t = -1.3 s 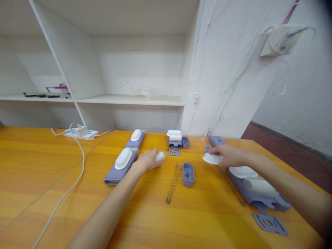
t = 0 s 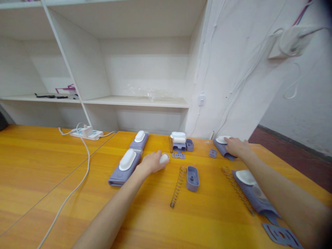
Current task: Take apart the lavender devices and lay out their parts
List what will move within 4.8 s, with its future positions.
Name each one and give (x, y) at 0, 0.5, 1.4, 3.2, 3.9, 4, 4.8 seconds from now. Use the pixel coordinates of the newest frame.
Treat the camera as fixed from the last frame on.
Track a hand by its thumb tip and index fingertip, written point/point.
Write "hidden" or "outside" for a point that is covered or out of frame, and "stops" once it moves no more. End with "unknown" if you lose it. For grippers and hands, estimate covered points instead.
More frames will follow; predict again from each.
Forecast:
lavender slotted plate: (213, 154) (212, 155) (209, 157) hidden (235, 163) stops
white roller: (164, 159) (164, 159) (165, 159) (170, 159) (224, 144) (230, 146) (232, 146)
long metal spring: (178, 187) (178, 187) (178, 187) (178, 187) (178, 187) (178, 187) (182, 180)
left hand: (165, 166)/(161, 158) (164, 165)/(161, 158) (165, 165)/(162, 157) (171, 165)/(168, 156) (181, 163)/(176, 158) (180, 171)/(172, 167) (176, 180)/(173, 182)

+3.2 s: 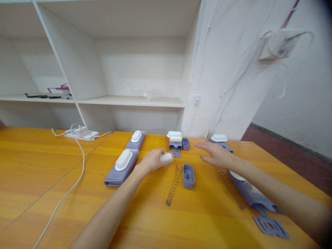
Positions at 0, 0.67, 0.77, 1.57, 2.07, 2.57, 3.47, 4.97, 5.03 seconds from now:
white roller: (167, 158) (218, 142) (225, 144) stops
long metal spring: (174, 185) (174, 185) (174, 185) (178, 178) (174, 172) (169, 166) hidden (206, 145) (206, 145)
left hand: (167, 164)/(165, 155) (177, 162)/(172, 157) (176, 170)/(168, 166) (172, 179)/(169, 180) (166, 178)/(166, 179) (165, 177)/(165, 178) (166, 174)/(164, 174) stops
right hand: (203, 157)/(195, 147) (222, 145)/(215, 140) (230, 146)/(223, 141) (188, 167)/(189, 161) (177, 173)/(175, 170) (180, 181)/(167, 171) (209, 148)/(205, 144) (197, 155)/(202, 154) (198, 153)/(203, 153)

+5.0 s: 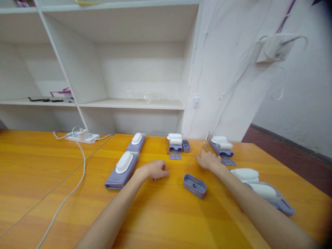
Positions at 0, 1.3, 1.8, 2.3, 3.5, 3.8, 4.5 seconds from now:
long metal spring: (206, 147) (211, 152) stops
lavender end cap: (195, 186) (225, 140) (242, 158) (235, 151) (237, 152) stops
lavender device body: (122, 172) (122, 172) (122, 172) (122, 172) (175, 203) (177, 207) (162, 197)
white oval brush: (124, 163) (124, 163) (124, 163) (124, 163) (173, 193) (174, 197) (159, 190)
clear plastic cover: hidden hidden hidden hidden (196, 210) (199, 214) (191, 190)
white roller: hidden hidden hidden hidden (194, 208) (197, 213) (181, 196)
left hand: (167, 174)/(165, 174) (167, 175)/(165, 174) (167, 174)/(164, 174) (167, 174)/(165, 174) (169, 217)/(176, 184) (173, 222)/(176, 189) (159, 214)/(162, 182)
right hand: (198, 155)/(203, 155) (223, 144)/(226, 135) (240, 155)/(250, 160) (241, 149)/(239, 146) (189, 225)/(186, 182) (190, 227)/(184, 188) (185, 216)/(185, 181)

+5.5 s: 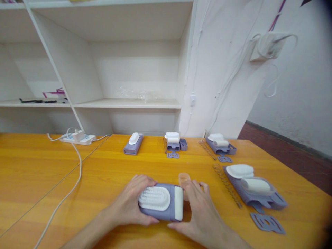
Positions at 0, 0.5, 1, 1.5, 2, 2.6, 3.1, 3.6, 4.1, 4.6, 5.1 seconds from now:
lavender device body: (157, 203) (156, 189) (158, 188) (164, 194) (167, 192) (166, 194) (171, 210) (171, 207) (172, 189) (175, 173) (176, 170)
white oval brush: (155, 199) (153, 187) (155, 185) (161, 192) (164, 183) (162, 186) (165, 204) (163, 170) (157, 164) (154, 162) (151, 160)
white roller: (178, 203) (186, 180) (188, 174) (192, 159) stops
lavender end cap: hidden hidden hidden hidden hidden hidden hidden (148, 206) (153, 185) hidden hidden
left hand: (157, 222)/(158, 186) (155, 208)/(153, 178) (159, 205)/(155, 177) (160, 216)/(162, 181) (170, 204)/(162, 164) (166, 199)/(166, 171) (160, 216)/(166, 197) (160, 182)/(164, 167) (158, 169)/(158, 161) (173, 180)/(173, 157) (176, 184)/(176, 160)
right hand: (172, 222)/(178, 192) (183, 176)/(184, 175) (188, 178)/(187, 166) (180, 189)/(179, 175) (176, 199)/(173, 183) (176, 201)/(170, 185) (186, 191)/(180, 188) (189, 188)/(183, 192) (191, 176)/(186, 178) (188, 164)/(185, 163) (191, 161)/(186, 160)

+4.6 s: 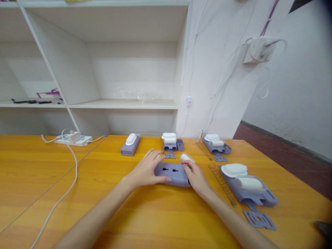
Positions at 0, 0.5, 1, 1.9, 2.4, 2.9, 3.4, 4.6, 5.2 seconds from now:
lavender device body: (171, 174) (172, 171) (173, 171) (173, 161) (171, 156) (171, 144) (165, 144) (145, 132) (153, 165)
lavender end cap: hidden hidden hidden (176, 178) (173, 171) (170, 170) (172, 169) (175, 169) (184, 162)
lavender slotted plate: hidden hidden hidden hidden hidden hidden hidden (161, 145) (185, 133)
long metal spring: hidden hidden hidden hidden hidden hidden hidden (169, 156) (184, 147)
left hand: (169, 181)/(169, 158) (172, 184)/(172, 161) (173, 183)/(173, 161) (172, 149)/(170, 148) (170, 145)/(168, 143) (169, 138)/(166, 136) (162, 138)/(160, 136) (139, 128)/(141, 128) (158, 153)/(155, 148)
right hand: (184, 164)/(181, 164) (186, 162)/(182, 161) (188, 162)/(182, 162) (177, 158)/(173, 156) (174, 170)/(172, 166) (172, 169)/(169, 166) (173, 171)/(171, 165) (175, 174)/(174, 165) (182, 164)/(185, 155)

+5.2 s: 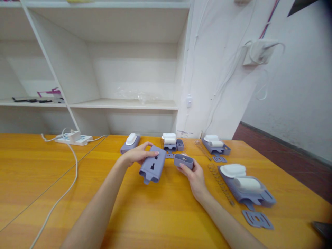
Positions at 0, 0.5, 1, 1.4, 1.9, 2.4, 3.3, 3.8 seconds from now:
lavender device body: (154, 164) (161, 178) stops
lavender end cap: (184, 162) (182, 163) (182, 170) (182, 164) (179, 162) (176, 163) (181, 176) (181, 176)
lavender slotted plate: (185, 133) (181, 133) (166, 139) (156, 142) (157, 135) (156, 133) (181, 161) (186, 154)
long metal spring: (184, 147) (182, 147) (174, 153) (169, 151) (168, 147) (166, 146) (173, 156) (174, 151)
left hand: (158, 153)/(155, 147) (165, 167)/(161, 162) (164, 138)/(166, 138) (157, 139)/(159, 140) (162, 138)/(162, 136) (171, 143)/(172, 145) (170, 162)/(171, 155) (167, 148)/(168, 160)
right hand: (182, 164)/(185, 155) (181, 164)/(183, 155) (185, 168)/(185, 154) (181, 168)/(183, 154) (179, 163)/(180, 150) (176, 162)/(174, 158) (183, 157)/(179, 159) (183, 156)/(181, 150)

